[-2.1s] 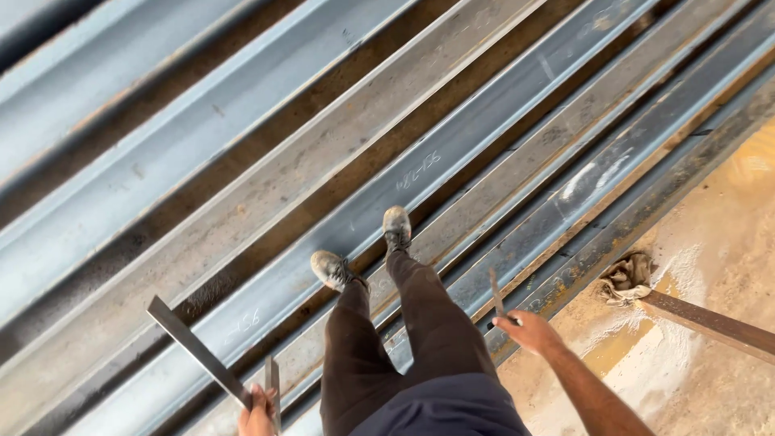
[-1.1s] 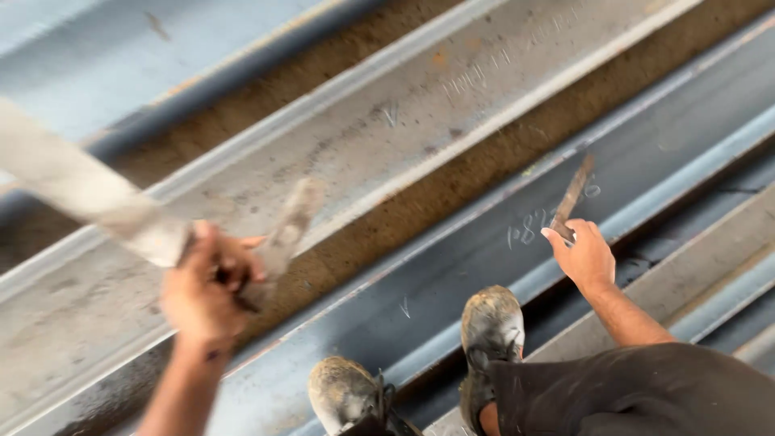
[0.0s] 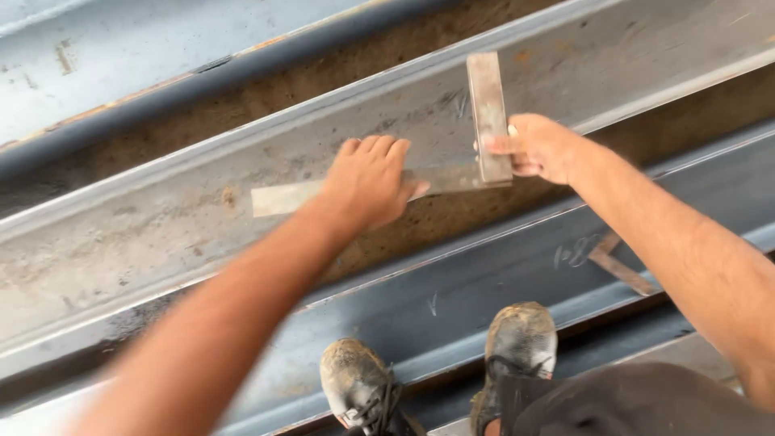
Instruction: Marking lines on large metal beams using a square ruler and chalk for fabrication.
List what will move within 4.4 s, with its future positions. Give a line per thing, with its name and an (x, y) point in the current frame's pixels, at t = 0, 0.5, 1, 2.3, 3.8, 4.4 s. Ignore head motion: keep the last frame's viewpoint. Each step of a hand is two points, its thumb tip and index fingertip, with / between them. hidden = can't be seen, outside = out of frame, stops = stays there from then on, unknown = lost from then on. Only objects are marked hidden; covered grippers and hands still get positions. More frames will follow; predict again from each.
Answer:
large steel try square with yellow lettering: (430, 182) (407, 149) (413, 153) (418, 176) (409, 182) (407, 181)
white chalk stick: (512, 130) (480, 90) (456, 119) hidden hidden hidden
left hand: (422, 188)/(403, 153) (420, 142)/(412, 133) (411, 153)/(410, 140) (383, 180)/(383, 176) (365, 190)/(370, 187) (370, 186)/(373, 183)
right hand: (485, 140)/(487, 145) (450, 107)/(485, 107) (445, 134)/(445, 118) (453, 163)/(449, 154) (438, 168)/(441, 164) (435, 167)/(442, 158)

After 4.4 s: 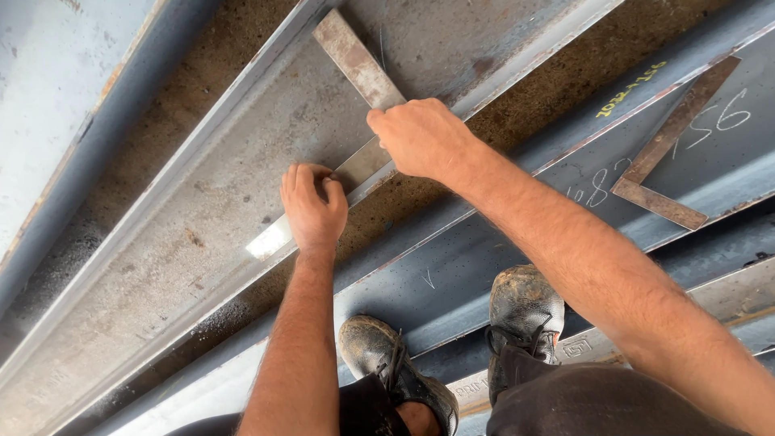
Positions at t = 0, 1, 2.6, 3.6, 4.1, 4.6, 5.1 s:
large steel try square with yellow lettering: (360, 166) (358, 160) (356, 161) (360, 145) (357, 146) (360, 137) (357, 137)
white chalk stick: hidden (431, 20) hidden hidden outside outside (422, 93)
left hand: (325, 182)/(326, 179) (334, 168)/(328, 170) (331, 164)/(327, 169) (330, 156)/(325, 160) (326, 159)/(321, 162) (326, 153)/(322, 157) (327, 151)/(321, 155)
right hand: (383, 141)/(388, 128) (428, 21)/(422, 31) (447, 5)/(456, 26) (449, 100)/(454, 118) outside (341, 3)/outside (439, 88)/(442, 99)

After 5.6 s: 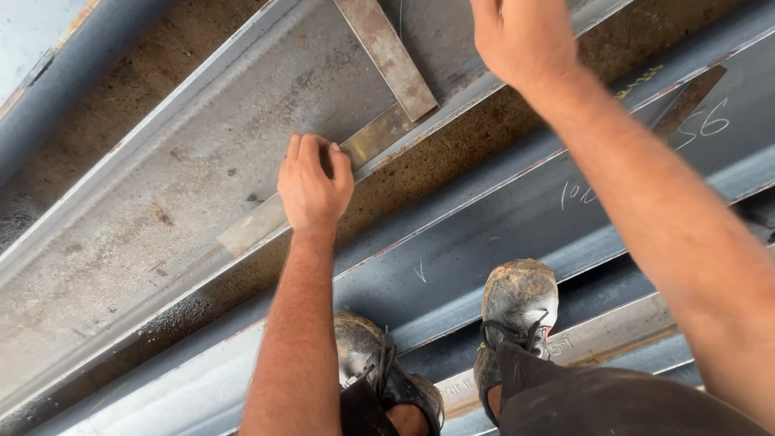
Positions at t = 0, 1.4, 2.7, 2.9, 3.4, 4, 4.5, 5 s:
large steel try square with yellow lettering: (369, 140) (457, 127) (413, 35) (417, 26) (356, 39) (360, 52) (351, 49) (328, 47)
small rusty try square: (676, 116) (676, 116) (676, 116) (676, 116) (676, 116) (590, 173) (489, 99) outside
white chalk stick: hidden (509, 133) (442, 116) (442, 116) (413, 128) (592, 191) (495, 113) (359, 3)
right hand: outside/(496, 16) (473, 122)/(478, 136) (402, 109)/(412, 115) (405, 108)/(414, 117) (385, 136)/(386, 139) (563, 210)/(588, 207) unknown

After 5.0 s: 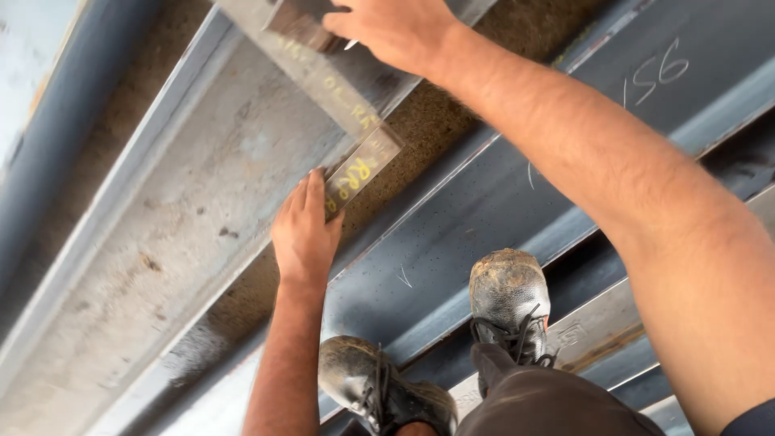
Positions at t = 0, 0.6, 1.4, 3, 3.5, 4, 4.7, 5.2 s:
large steel try square with yellow lettering: (325, 85) (326, 103) (332, 108) (330, 90) (331, 75) (319, 68) (340, 71) (341, 68)
small rusty try square: (297, 24) (310, 52) (314, 49) hidden hidden hidden hidden hidden
white chalk stick: (351, 44) (352, 62) (357, 63) hidden hidden (391, 8) (368, 96) (365, 88)
left hand: (340, 211)/(315, 169) (346, 216)/(324, 176) (343, 216)/(323, 176) (340, 205)/(318, 165) (341, 202)/(316, 157) (320, 189)/(294, 144) (329, 182)/(303, 136) (326, 175)/(299, 127)
right hand: (343, 29)/(336, 21) (347, 42)/(341, 38) (345, 46)/(337, 39) unknown

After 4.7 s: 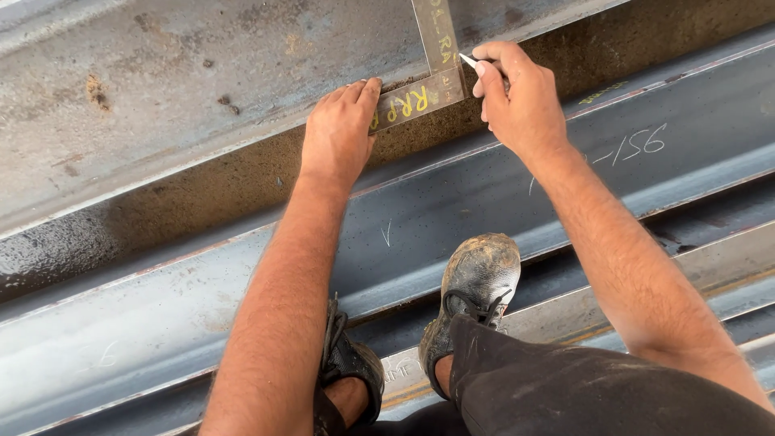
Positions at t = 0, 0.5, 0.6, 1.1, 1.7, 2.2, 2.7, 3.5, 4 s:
large steel try square with yellow lettering: (438, 34) (441, 32) (442, 31) (440, 23) outside outside outside outside (240, 147)
white chalk stick: (470, 62) (471, 53) (470, 51) (470, 40) outside outside outside (457, 84) (520, 144)
left hand: (370, 137)/(373, 78) (371, 128)/(374, 68) (371, 126)/(375, 66) (371, 125)/(372, 61) (365, 117)/(371, 68) (362, 118)/(371, 71) (356, 117)/(366, 71) (356, 117)/(366, 78) (149, 260)/(162, 242)
right hand: (481, 67)/(473, 61) (484, 54)/(483, 53) (478, 57)/(482, 56) (477, 46)/(479, 42) outside outside outside (468, 88)/(459, 79) (491, 152)/(493, 147)

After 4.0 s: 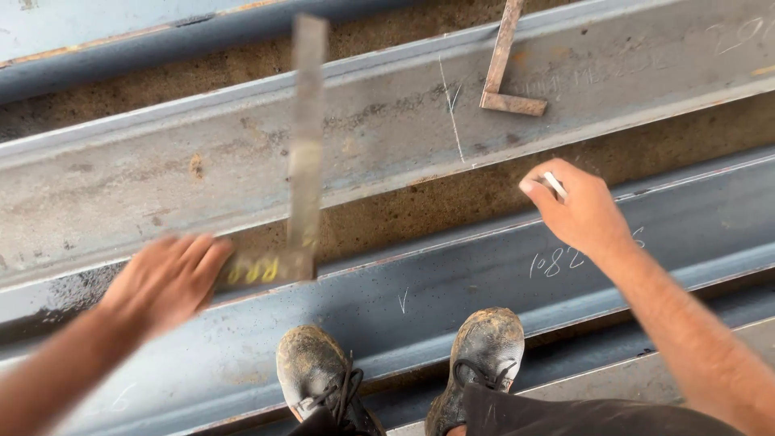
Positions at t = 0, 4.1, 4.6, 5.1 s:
large steel try square with yellow lettering: (305, 176) (473, 56) (470, 63) (466, 71)
white chalk stick: (553, 184) hidden hidden (518, 178)
left hand: (223, 263)/(235, 248) (318, 14)/(294, 7) unknown

